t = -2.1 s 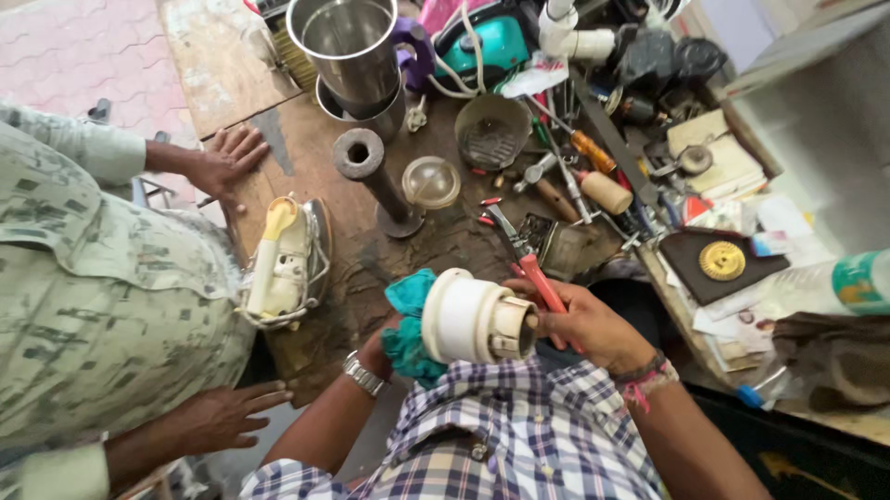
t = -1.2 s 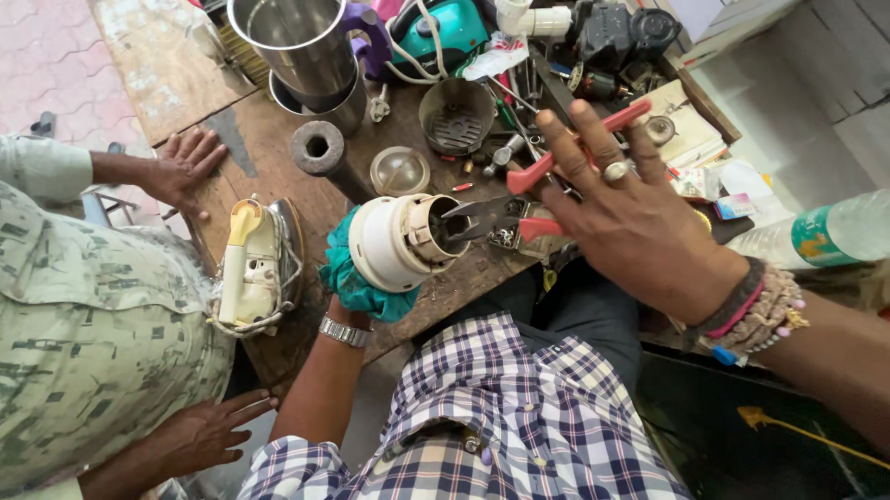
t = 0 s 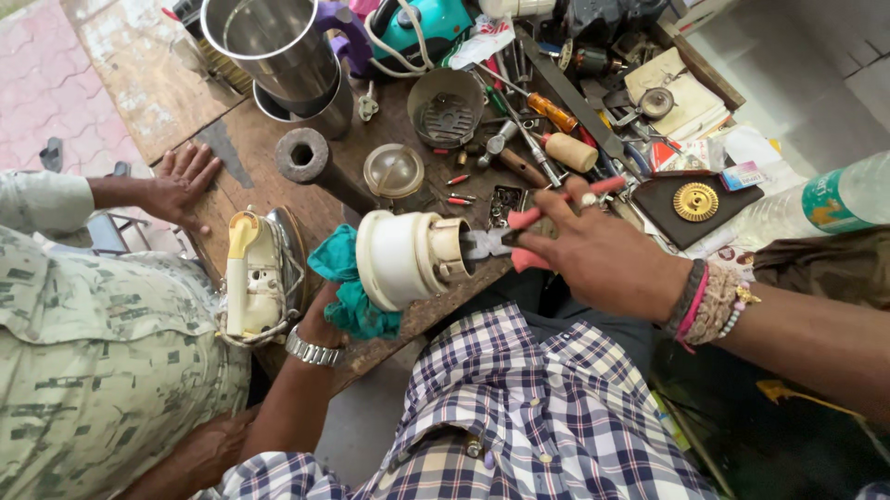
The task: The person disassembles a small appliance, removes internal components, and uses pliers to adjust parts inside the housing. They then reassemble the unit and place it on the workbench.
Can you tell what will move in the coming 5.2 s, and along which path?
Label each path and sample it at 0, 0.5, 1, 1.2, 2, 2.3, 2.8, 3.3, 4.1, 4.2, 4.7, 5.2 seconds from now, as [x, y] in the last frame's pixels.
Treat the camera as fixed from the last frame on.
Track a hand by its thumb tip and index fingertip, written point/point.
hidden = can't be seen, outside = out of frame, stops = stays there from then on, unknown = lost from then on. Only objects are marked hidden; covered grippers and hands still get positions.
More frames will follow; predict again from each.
white grinder jar with steel interior: [412, 258] [448, 365] [460, 359] [462, 359] [429, 273] [443, 270] [422, 257] [422, 274] [360, 269] [362, 273] [404, 270] [404, 264]
red-handled pliers: [526, 233] [540, 344] [546, 345] [544, 345] [516, 245] [517, 251] [518, 219] [525, 222] [469, 280] [445, 275] [455, 267] [455, 267]
teal cloth: [348, 285] [393, 380] [405, 371] [407, 370] [391, 301] [403, 289] [377, 289] [377, 317] [338, 333] [339, 336] [405, 320] [400, 315]
small hinged metal tin of screws: [512, 208] [512, 208] [512, 208] [512, 208] [512, 208] [512, 208] [512, 208] [512, 208] [512, 208] [512, 208] [522, 214] [583, 147]
left hand: [372, 277]/[382, 248] [426, 389]/[442, 372] [425, 373]/[438, 362] [432, 371]/[446, 360] [413, 285]/[416, 257] [428, 279]/[432, 268] [406, 275]/[413, 259] [411, 275]/[415, 259] [359, 311]/[358, 297] [364, 318]/[363, 303] [434, 301]/[434, 286] [432, 299]/[432, 284]
right hand: [565, 271]/[525, 243] [574, 359]/[535, 338] [561, 375]/[543, 352] [558, 374]/[543, 353] [527, 274]/[508, 255] [523, 271]/[508, 250] [534, 246]/[514, 227] [570, 248]/[512, 232] [482, 297]/[477, 280] [454, 290]/[457, 278] [547, 234]/[568, 209] [478, 235]/[477, 205]

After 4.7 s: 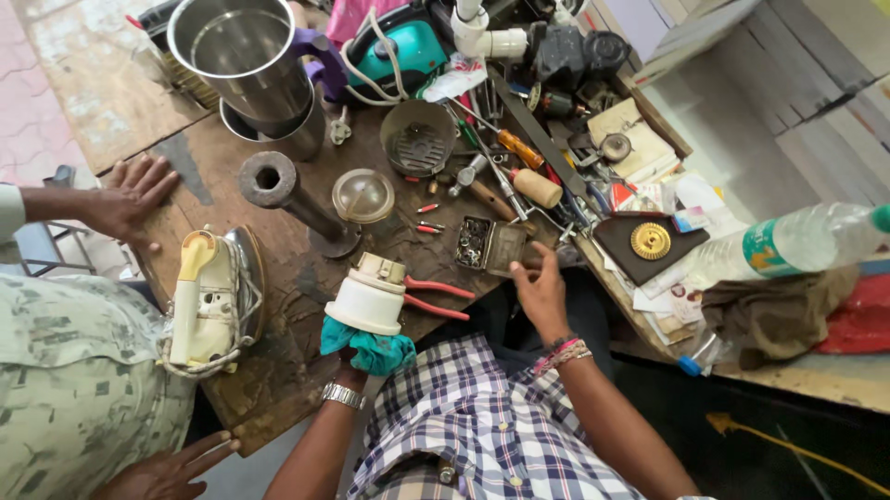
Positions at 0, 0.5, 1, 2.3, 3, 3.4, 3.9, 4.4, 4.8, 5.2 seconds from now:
white grinder jar with steel interior: [369, 294] [369, 289] [362, 299] [388, 296] [522, 238] [523, 232] [535, 224] [549, 231] [558, 230] [533, 206]
red-handled pliers: [421, 293] [421, 293] [421, 293] [421, 293] [421, 293] [421, 293] [422, 285] [438, 270] [407, 272] [349, 239]
teal cloth: [367, 346] [363, 342] [354, 350] [366, 348] [302, 282] [309, 292] stops
small hinged metal tin of screws: [489, 246] [547, 187] [609, 122] [650, 147] stops
left hand: [398, 328]/[399, 312] [396, 326]/[397, 310] [389, 336]/[391, 322] [406, 322]/[408, 306] [370, 308]/[367, 271] [441, 308]/[444, 324] [432, 303]/[424, 315] [431, 297]/[418, 296] [419, 295]/[411, 295] [361, 273]/[369, 252]
right hand: [512, 264]/[533, 241] [446, 262]/[445, 233] [587, 163]/[585, 128] [410, 290]/[431, 241] [570, 217]/[533, 204] [549, 212]/[523, 196] [561, 206]/[526, 192] [578, 217]/[544, 206] [585, 212]/[549, 205] [566, 182]/[528, 177]

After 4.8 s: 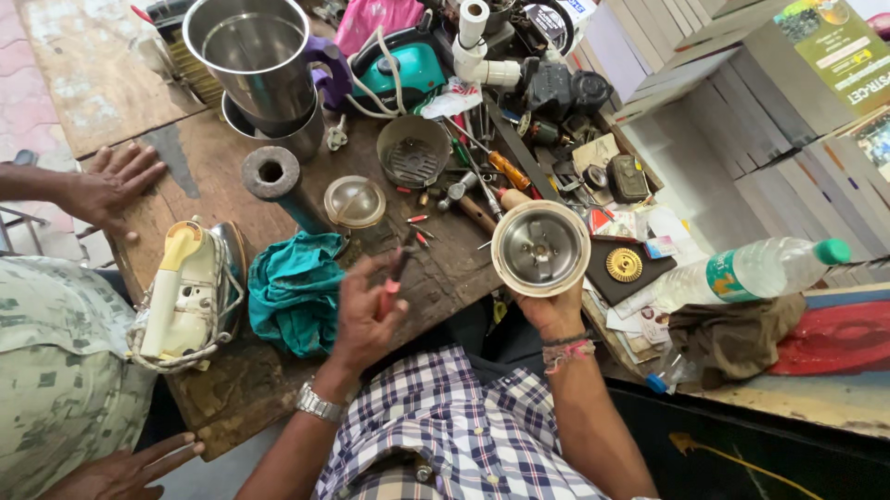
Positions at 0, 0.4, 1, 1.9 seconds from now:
white grinder jar with steel interior: [540, 249] [518, 224] [498, 221] [490, 224]
red-handled pliers: [394, 278] [347, 236] [427, 263] [415, 240]
left hand: [402, 303]/[394, 303] [352, 273]/[362, 253] [396, 285]/[401, 269] [397, 267]/[409, 239]
right hand: [565, 233]/[532, 225] [550, 203]/[515, 197] [551, 196]/[508, 188] [546, 194]/[507, 184]

